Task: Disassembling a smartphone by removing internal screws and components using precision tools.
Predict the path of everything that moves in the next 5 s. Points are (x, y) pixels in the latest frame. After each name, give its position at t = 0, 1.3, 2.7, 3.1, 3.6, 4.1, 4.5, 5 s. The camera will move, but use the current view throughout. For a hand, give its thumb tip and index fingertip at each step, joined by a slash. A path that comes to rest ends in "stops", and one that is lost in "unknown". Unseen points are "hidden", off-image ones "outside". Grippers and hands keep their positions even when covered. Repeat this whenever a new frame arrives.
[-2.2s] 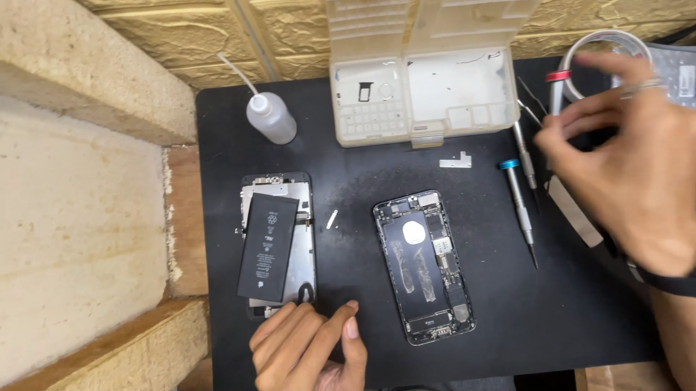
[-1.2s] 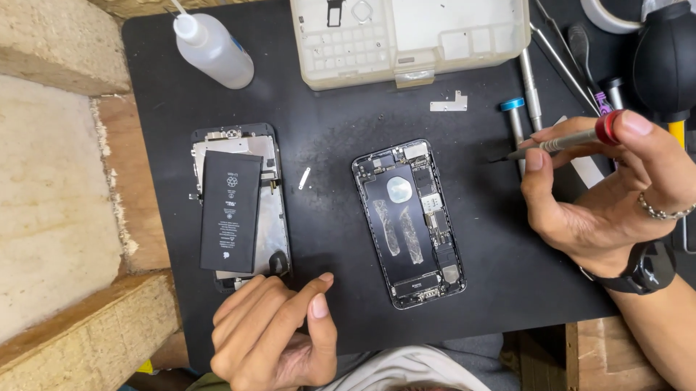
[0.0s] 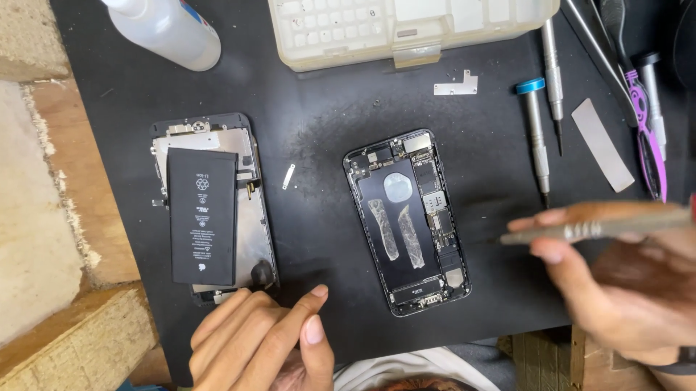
red-capped silver precision screwdriver: (589, 230) (584, 148) stops
open black phone housing with logic board: (407, 222) (405, 223) (447, 200) (431, 233) (422, 240) (412, 242) stops
left hand: (305, 311)/(327, 289) (424, 329)/(380, 242) (445, 377)/(393, 276) (474, 302)/(458, 254) (463, 300)/(446, 272) (462, 300)/(428, 250) (461, 299)/(425, 246) (462, 300)/(432, 255)
right hand: (534, 244)/(540, 234) (592, 147)/(648, 93) (517, 260)/(500, 222) (523, 280)/(549, 233) (496, 273)/(513, 276) (501, 275)/(502, 272) (494, 273)/(498, 269) (491, 273)/(498, 268)

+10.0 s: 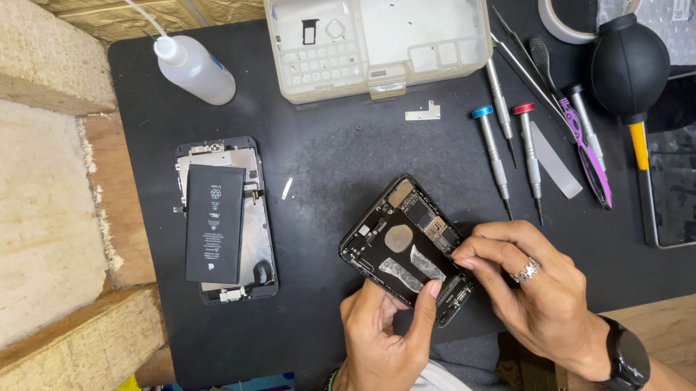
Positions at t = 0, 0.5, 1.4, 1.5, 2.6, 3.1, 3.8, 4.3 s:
left hand: (437, 288)/(413, 247) (438, 287)/(423, 264) (436, 287)/(414, 245) (438, 287)/(414, 246) (436, 287)/(417, 247) (438, 287)/(423, 260) (435, 287)/(420, 262) (439, 285)/(414, 250)
right hand: (466, 258)/(462, 248) (452, 263)/(468, 257) (456, 260)/(459, 257) (457, 261)/(460, 256) (459, 253)/(460, 251) (461, 252)/(461, 250) (463, 258)/(469, 253) (459, 258)/(466, 260)

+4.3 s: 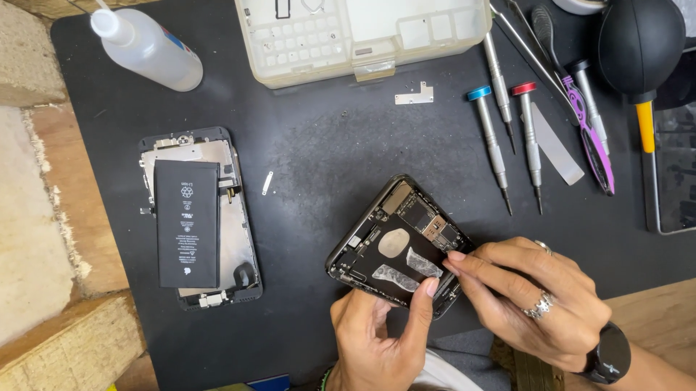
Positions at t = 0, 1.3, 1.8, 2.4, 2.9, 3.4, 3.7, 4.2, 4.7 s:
right hand: (454, 255)/(461, 257) (458, 256)/(471, 253) (463, 258)/(466, 251) (466, 257)/(469, 252) (468, 254)/(467, 248) (463, 258)/(478, 253) (453, 258)/(467, 256) (455, 267)/(472, 280) (451, 261)/(476, 258)

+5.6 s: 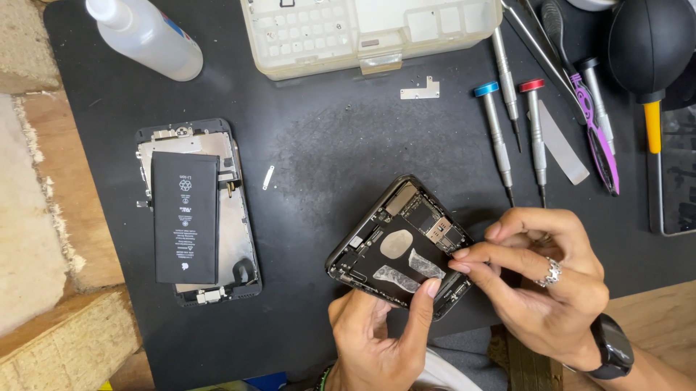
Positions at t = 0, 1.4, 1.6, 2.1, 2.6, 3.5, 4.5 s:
left hand: (434, 285)/(407, 243) (436, 284)/(416, 251) stops

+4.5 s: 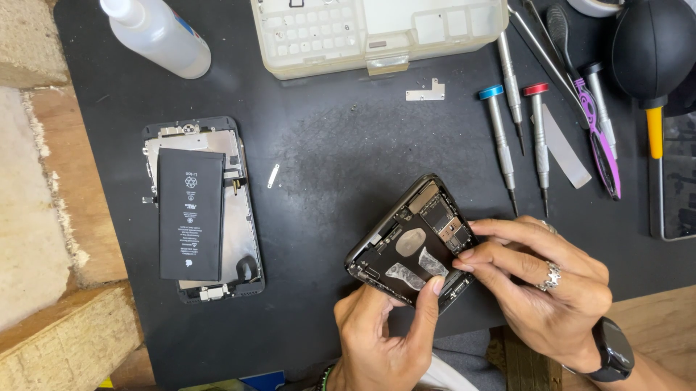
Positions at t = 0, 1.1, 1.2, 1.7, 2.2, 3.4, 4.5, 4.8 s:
open black phone housing with logic board: (418, 244) (419, 246) (419, 246) (422, 246) (417, 244) (431, 276) (431, 283) (431, 283)
left hand: (438, 283)/(421, 251) (438, 282)/(418, 243) (438, 283)/(420, 245) (436, 281)/(422, 247) (438, 285)/(418, 248) (445, 289)/(440, 275) (450, 288)/(447, 282) (450, 287)/(448, 280)
right hand: (462, 259)/(470, 250) (461, 255)/(477, 253) (466, 254)/(476, 245) (467, 254)/(472, 246) (453, 261)/(486, 252) (484, 255)/(480, 235) (490, 257)/(474, 260) (495, 262)/(474, 260)

